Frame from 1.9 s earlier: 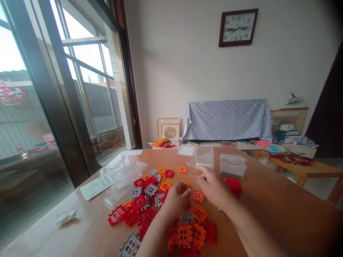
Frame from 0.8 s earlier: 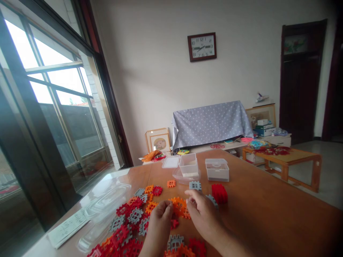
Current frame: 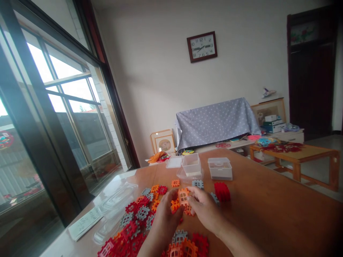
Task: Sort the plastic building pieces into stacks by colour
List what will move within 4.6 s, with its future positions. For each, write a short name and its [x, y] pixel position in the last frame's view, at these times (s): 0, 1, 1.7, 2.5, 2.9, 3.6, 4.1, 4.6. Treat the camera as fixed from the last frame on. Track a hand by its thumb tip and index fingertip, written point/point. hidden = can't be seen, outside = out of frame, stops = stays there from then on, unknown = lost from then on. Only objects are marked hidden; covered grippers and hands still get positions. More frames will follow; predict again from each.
orange plastic building piece: [184, 197] [190, 208] [190, 208] [186, 199] [187, 197] [186, 218] [189, 222] [190, 219]
left hand: [181, 208]/[179, 192] [175, 211]/[173, 198] [184, 209]/[182, 200] [179, 191]/[178, 198] [178, 191]/[179, 197] [170, 197]/[174, 193] [191, 235]/[191, 223] [194, 233]/[193, 218]
right hand: [189, 196]/[185, 192] [201, 183]/[197, 179] [201, 182]/[197, 180] [196, 186]/[193, 183] [192, 195]/[187, 190] [192, 195]/[191, 189] [192, 193]/[190, 190] [192, 192]/[190, 192]

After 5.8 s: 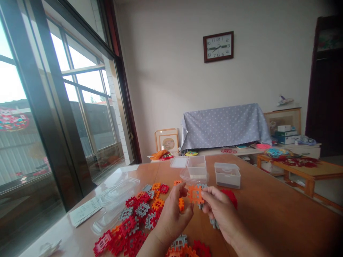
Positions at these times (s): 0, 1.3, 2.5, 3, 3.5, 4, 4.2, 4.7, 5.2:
orange plastic building piece: [196, 194] [178, 202] [178, 202] [178, 202] [184, 206] [190, 210] stops
orange plastic building piece: hidden [178, 205] [178, 205] [178, 205] [184, 208] [191, 212] stops
orange plastic building piece: [181, 204] [181, 204] [181, 204] [181, 204] [186, 210] [191, 215] stops
left hand: [189, 206]/[187, 185] [175, 214]/[173, 197] stops

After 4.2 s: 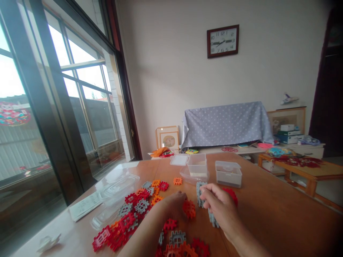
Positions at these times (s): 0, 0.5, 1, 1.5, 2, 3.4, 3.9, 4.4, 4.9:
orange plastic building piece: [178, 181] [178, 181] [178, 181] [177, 182] [168, 204] [168, 204] [168, 204] [168, 204] hidden
orange plastic building piece: [156, 184] [156, 184] [156, 184] [156, 184] hidden [163, 191] [165, 192] [165, 186] [172, 198]
left hand: [188, 225]/[188, 203] [189, 222]/[188, 204] [175, 199]/[177, 192] [180, 189]/[179, 187] [164, 182]/[164, 183] [160, 191]/[161, 189] [164, 199]/[165, 188] [166, 194]/[167, 181] [176, 202]/[173, 199]
right hand: [202, 188]/[201, 193] [202, 188]/[201, 193] [202, 187]/[200, 193] [202, 189]/[199, 194] [201, 191]/[198, 195] [200, 192]/[198, 196] [200, 189]/[199, 195] [193, 197]/[192, 200] [196, 196]/[194, 188]

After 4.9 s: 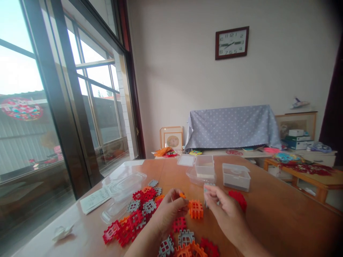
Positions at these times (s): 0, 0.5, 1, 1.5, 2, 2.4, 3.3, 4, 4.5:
orange plastic building piece: [182, 197] [177, 205] [179, 203] [178, 202] [182, 198] [195, 203] stops
left hand: [187, 201]/[183, 198] [179, 208]/[174, 207] [181, 206]/[178, 205] [182, 206]/[178, 205] [188, 200]/[183, 202] [189, 212]/[189, 196] [189, 213]/[189, 202] [187, 213]/[192, 206] [187, 211]/[192, 207]
right hand: [207, 196]/[204, 189] [226, 186]/[223, 184] [221, 202]/[220, 205] [220, 204]/[220, 204] [196, 211]/[194, 197] [198, 200]/[194, 195] [212, 195]/[210, 186] stops

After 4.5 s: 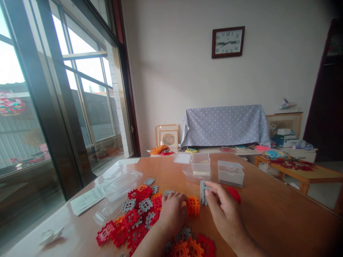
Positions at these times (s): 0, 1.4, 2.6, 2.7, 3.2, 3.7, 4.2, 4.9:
orange plastic building piece: hidden [175, 205] [175, 205] [175, 205] [175, 205] [175, 202] [187, 203] [192, 193]
left hand: [184, 209]/[189, 205] [160, 205]/[160, 198] [173, 208]/[171, 201] [173, 208]/[171, 201] [174, 208]/[172, 201] [168, 206]/[171, 200] [183, 199]/[184, 194] [188, 206]/[186, 190]
right hand: [208, 192]/[205, 185] [197, 205]/[194, 198] [199, 201]/[194, 197] [199, 201]/[194, 197] [202, 197]/[197, 194] [201, 198]/[197, 195] [194, 200]/[191, 195] [198, 193]/[199, 195]

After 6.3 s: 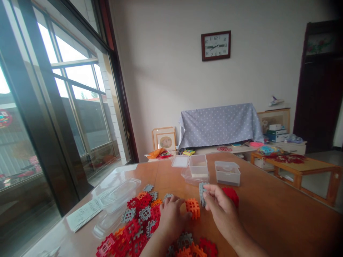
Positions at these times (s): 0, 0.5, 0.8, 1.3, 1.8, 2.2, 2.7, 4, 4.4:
orange plastic building piece: outside outside outside [186, 211] [192, 195] [189, 200] [189, 200] [193, 204] [193, 204]
left hand: [189, 215]/[186, 202] [173, 199]/[172, 194] [172, 199]/[172, 195] [174, 194]/[176, 194] [189, 205]/[185, 201] [184, 201]/[182, 202] [184, 198]/[186, 200] [190, 214]/[186, 202] [189, 214]/[187, 200]
right hand: [205, 191]/[204, 189] outside/[186, 249] outside [191, 208]/[193, 220] [197, 197]/[195, 202] [196, 200]/[194, 203] [197, 200]/[196, 205] [208, 188]/[207, 186] [208, 188]/[207, 187]

